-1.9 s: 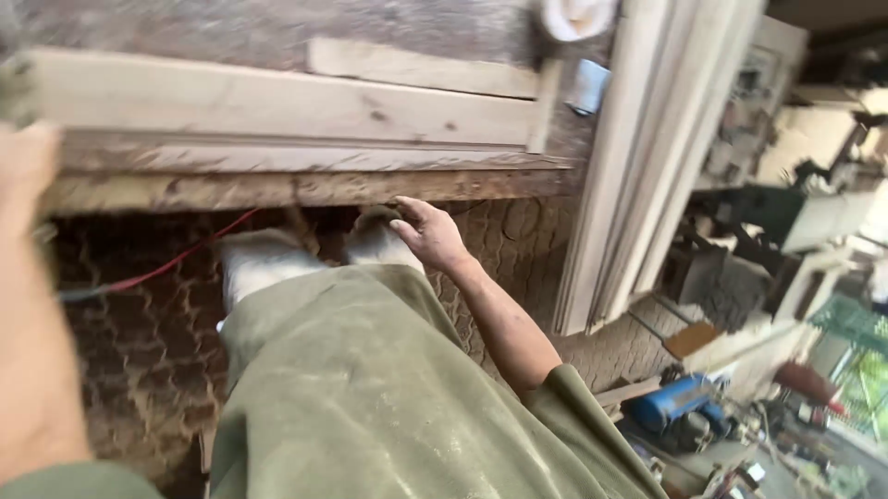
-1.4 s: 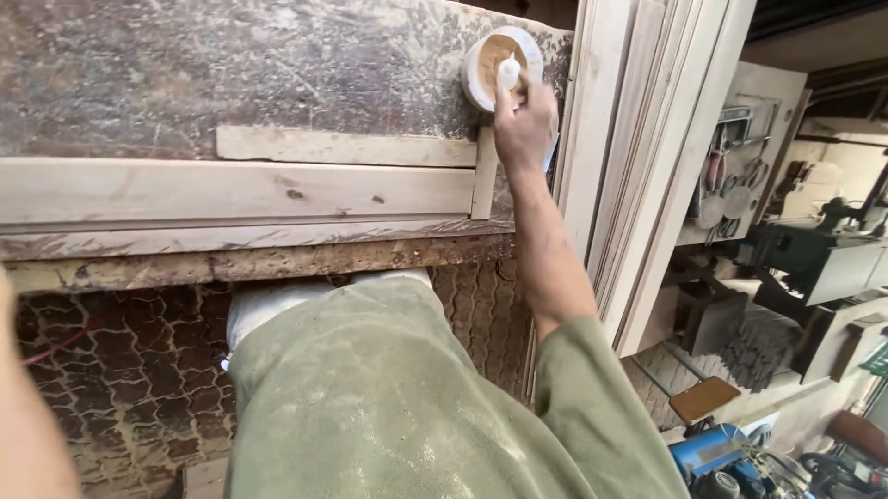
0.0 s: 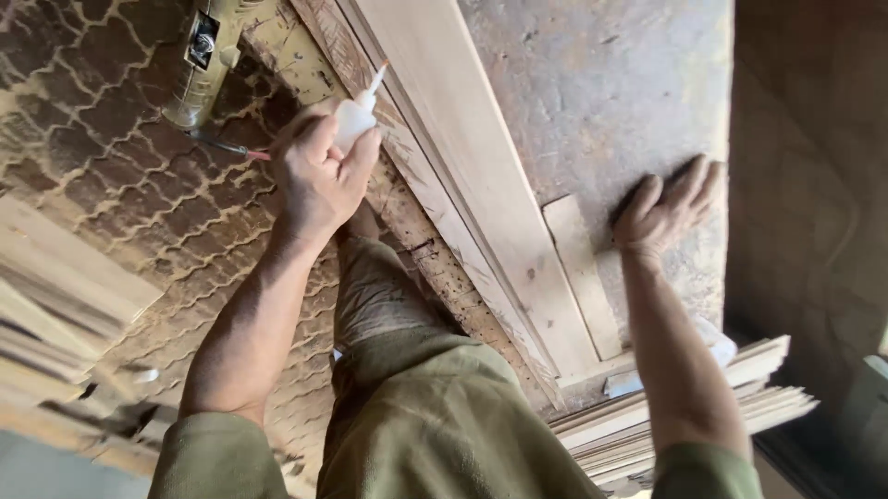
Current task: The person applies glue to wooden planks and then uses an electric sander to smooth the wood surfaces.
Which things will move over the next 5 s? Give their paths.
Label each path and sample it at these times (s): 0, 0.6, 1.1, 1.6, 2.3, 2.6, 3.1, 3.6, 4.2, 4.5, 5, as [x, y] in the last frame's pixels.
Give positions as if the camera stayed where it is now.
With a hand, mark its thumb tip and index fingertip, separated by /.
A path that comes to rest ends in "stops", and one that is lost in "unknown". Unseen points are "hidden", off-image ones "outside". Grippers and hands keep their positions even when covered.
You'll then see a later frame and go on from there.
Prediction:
small white glue bottle: [352, 121] [530, 72] [534, 108] [551, 116] [572, 147] [579, 139] outside [562, 140] [545, 380] [567, 468] outside
left hand: [371, 121]/[349, 141] [422, 151]/[402, 165] [434, 184]/[411, 202] [440, 188]/[422, 203] [450, 198]/[436, 207] [451, 201]/[439, 208] [366, 62]/[345, 83] [430, 203]/[422, 202] [444, 319]/[457, 287] [458, 345]/[456, 322] [423, 344]/[413, 317]
right hand: [649, 171]/[703, 149] [648, 160]/[700, 139] [646, 159]/[697, 137] [644, 158]/[696, 140] [643, 161]/[694, 147] [643, 156]/[696, 138] [646, 145]/[701, 121] [642, 160]/[694, 142] [653, 265]/[623, 278] [658, 282]/[658, 280] [681, 280]/[681, 274]

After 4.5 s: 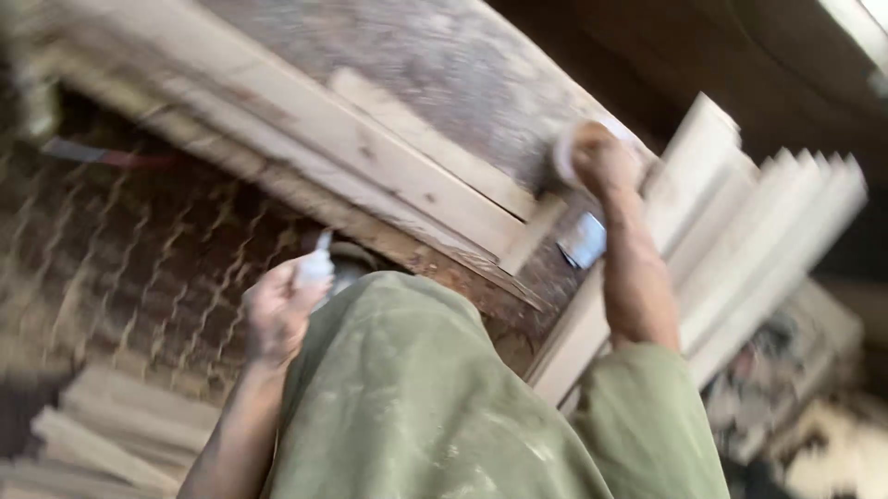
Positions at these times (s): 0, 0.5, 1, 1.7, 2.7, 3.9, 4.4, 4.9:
small white glue bottle: [315, 269] [263, 283] [183, 312] [356, 283] [329, 279] [102, 190] [20, 128] [45, 142]
light blue sandpaper piece: [583, 241] [583, 241] [583, 241] [568, 241] [544, 261] [250, 57] [284, 98] [103, 7]
left hand: [326, 281]/[315, 264] [282, 290]/[266, 274] [202, 317]/[186, 303] [359, 300]/[364, 266] [345, 294]/[336, 265] [117, 214]/[78, 177] [40, 163]/outside [67, 170]/outside
right hand: [578, 147]/[582, 146] [592, 127]/[592, 124] [298, 126]/[293, 124] [535, 254]/[540, 236] [548, 251]/[565, 239] [267, 122]/[236, 74] [292, 145]/[286, 115] [164, 73]/[143, 42]

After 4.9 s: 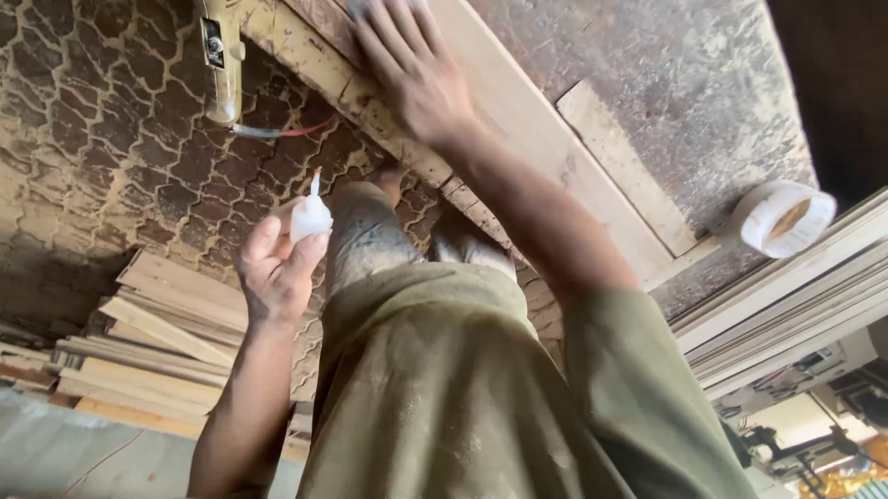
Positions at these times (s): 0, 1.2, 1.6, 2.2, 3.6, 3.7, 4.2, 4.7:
small white glue bottle: [311, 219] [351, 53] [417, 106] [495, 157] [339, 65] [355, 85] [288, 172] [215, 1]
light blue sandpaper piece: [372, 6] [692, 84] [699, 86] [700, 90] [695, 90] [701, 92] [678, 46] hidden
left hand: [319, 242]/[276, 214] [360, 68]/[346, 98] [414, 115]/[400, 144] [483, 160]/[469, 181] [346, 73]/[342, 81] [362, 84]/[355, 90] [328, 170]/[312, 155] [232, 52]/[210, 28]
right hand: [380, 68]/[360, 14] [653, 117]/[674, 83] [656, 116]/[679, 82] [654, 117]/[679, 84] [645, 120]/[676, 85] [649, 119]/[681, 83] [640, 67]/[666, 32] [452, 131]/[436, 107]

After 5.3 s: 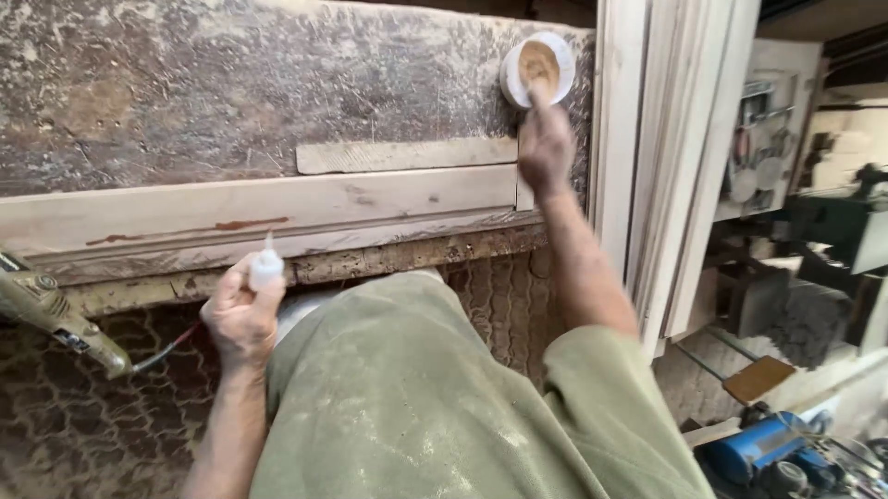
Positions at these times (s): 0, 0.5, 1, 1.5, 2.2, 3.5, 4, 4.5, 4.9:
electric disc sander: [35, 305] [35, 305] [35, 305] outside outside [419, 450] [398, 490] outside [334, 463]
small white glue bottle: [265, 269] [467, 256] [630, 160] [573, 156] stops
left hand: [277, 279]/[262, 253] [449, 258]/[450, 237] [397, 293]/[380, 284] [63, 267]/outside outside [361, 422]/[332, 353] [360, 450]/[314, 446] outside/[245, 467] [296, 426]/[264, 397]
right hand: [526, 114]/[527, 90] [441, 266]/[437, 254] [596, 155]/[615, 149] [596, 199]/[591, 213] [342, 325]/[353, 318] [376, 384]/[345, 294] outside/[299, 439] outside/[324, 447] [384, 456]/[375, 413]

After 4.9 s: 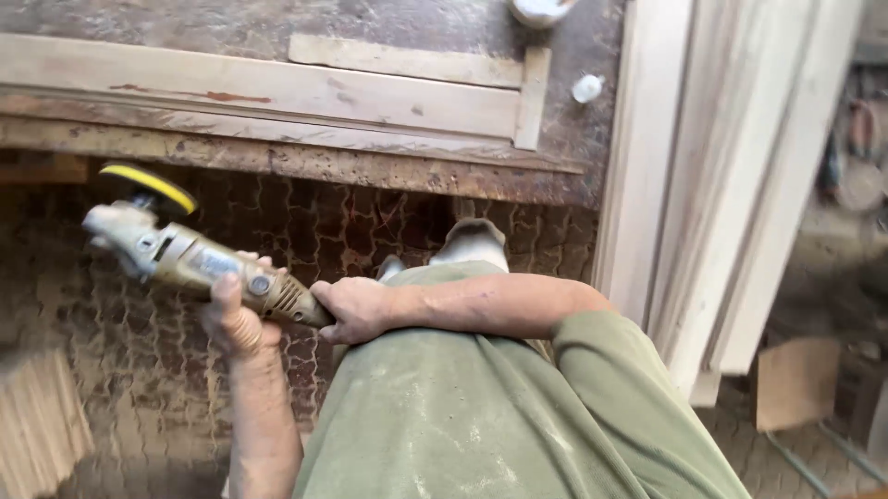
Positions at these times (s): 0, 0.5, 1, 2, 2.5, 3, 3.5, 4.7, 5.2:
electric disc sander: [197, 266] [261, 161] [363, 134] [511, 135] [534, 147] [478, 136] [488, 134] [533, 152] [476, 154]
left hand: [230, 274]/[221, 252] [313, 205]/[266, 179] [374, 182]/[327, 154] [477, 190]/[448, 157] [499, 201]/[472, 168] [460, 193]/[422, 153] [470, 193]/[447, 162] [502, 204]/[479, 174] [452, 211]/[427, 182]
right hand: [320, 340]/[329, 306] [386, 258]/[380, 226] [567, 158]/[581, 138] [565, 149]/[574, 132] [561, 157]/[569, 137] [561, 156]/[570, 136] [560, 161]/[570, 138] [578, 160]/[591, 136] [587, 174]/[602, 147]

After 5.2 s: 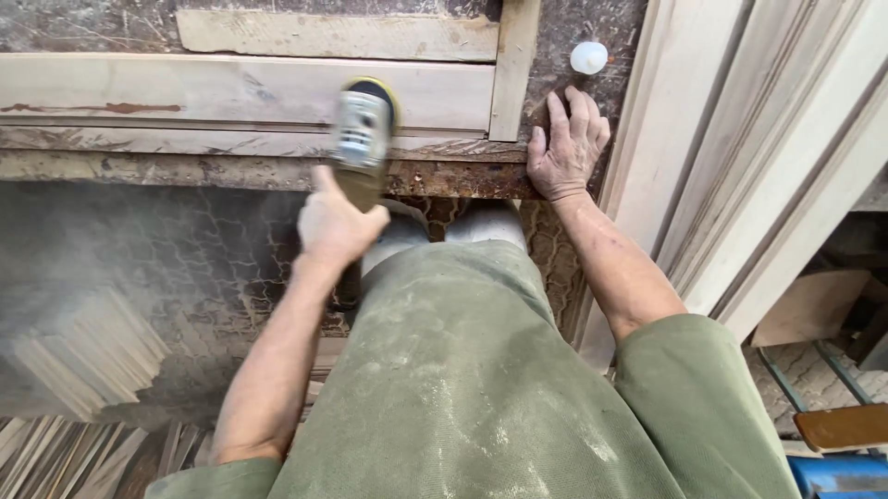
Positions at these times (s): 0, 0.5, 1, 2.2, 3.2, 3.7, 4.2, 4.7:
electric disc sander: [359, 172] [315, 179] [251, 167] [401, 179] [138, 198] [360, 165] [101, 162] outside
left hand: [368, 209]/[334, 176] [340, 215]/[287, 183] [295, 199]/[238, 172] [399, 217]/[366, 185] [167, 227]/[123, 207] [359, 200]/[327, 173] [122, 196]/[87, 171] outside
right hand: [536, 126]/[551, 90] [531, 125]/[545, 87] [540, 127]/[554, 87] [548, 107]/[560, 61] [548, 21]/outside [532, 17]/outside [471, 110]/[513, 66] [398, 155]/[423, 128]

